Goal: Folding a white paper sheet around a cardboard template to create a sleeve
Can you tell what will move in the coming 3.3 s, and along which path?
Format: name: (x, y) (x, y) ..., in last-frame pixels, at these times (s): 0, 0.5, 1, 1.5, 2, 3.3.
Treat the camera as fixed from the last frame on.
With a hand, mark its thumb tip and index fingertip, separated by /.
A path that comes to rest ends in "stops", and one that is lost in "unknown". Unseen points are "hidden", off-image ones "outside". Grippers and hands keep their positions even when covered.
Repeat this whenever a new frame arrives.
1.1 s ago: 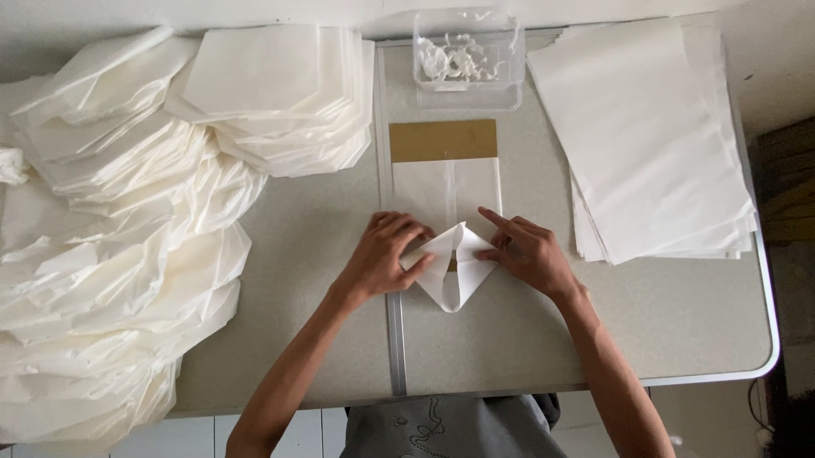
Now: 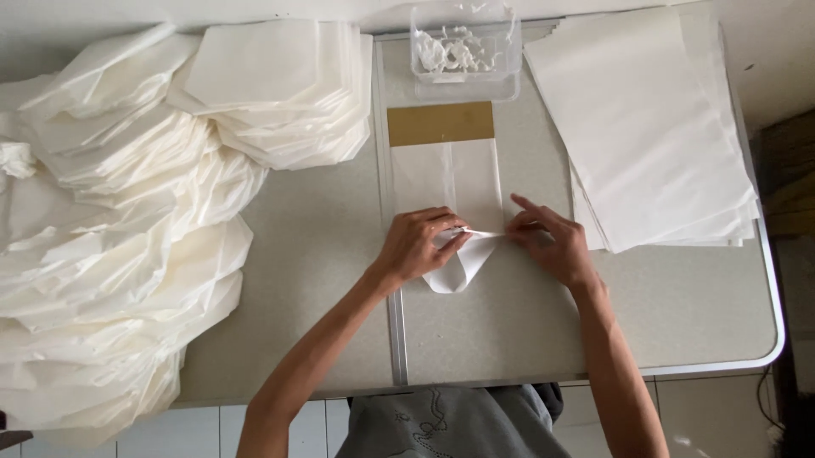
left hand: (467, 236)/(466, 230) (463, 241)/(460, 220) (426, 230)/(424, 205) (436, 218)/(425, 190) (448, 191)/(439, 190) (450, 194)/(442, 199)
right hand: (510, 234)/(512, 195) (499, 238)/(496, 205) (469, 225)/(472, 185) (458, 198)/(475, 148) (457, 188)/(461, 156) (421, 84)/(429, 63)

